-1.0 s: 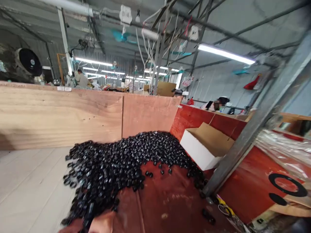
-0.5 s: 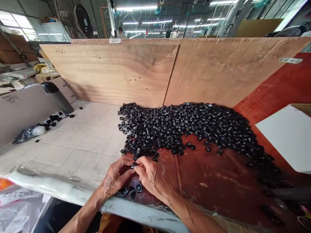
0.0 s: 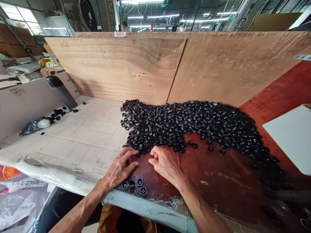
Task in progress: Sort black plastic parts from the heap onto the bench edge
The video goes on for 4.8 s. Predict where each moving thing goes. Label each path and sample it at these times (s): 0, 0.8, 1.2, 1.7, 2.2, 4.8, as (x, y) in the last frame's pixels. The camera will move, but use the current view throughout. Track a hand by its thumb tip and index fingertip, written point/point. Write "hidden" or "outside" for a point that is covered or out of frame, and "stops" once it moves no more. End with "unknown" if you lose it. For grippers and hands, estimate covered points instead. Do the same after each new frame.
left hand: (136, 161)/(138, 154) (139, 162)/(142, 157) (139, 157)/(138, 155) (139, 160)/(139, 153) (140, 161)/(138, 155) (137, 163)/(140, 162)
right hand: (153, 160)/(151, 157) (150, 161)/(148, 158) (144, 159)/(143, 156) (142, 158)/(141, 156) (143, 158)/(141, 157) (138, 157)/(140, 161)

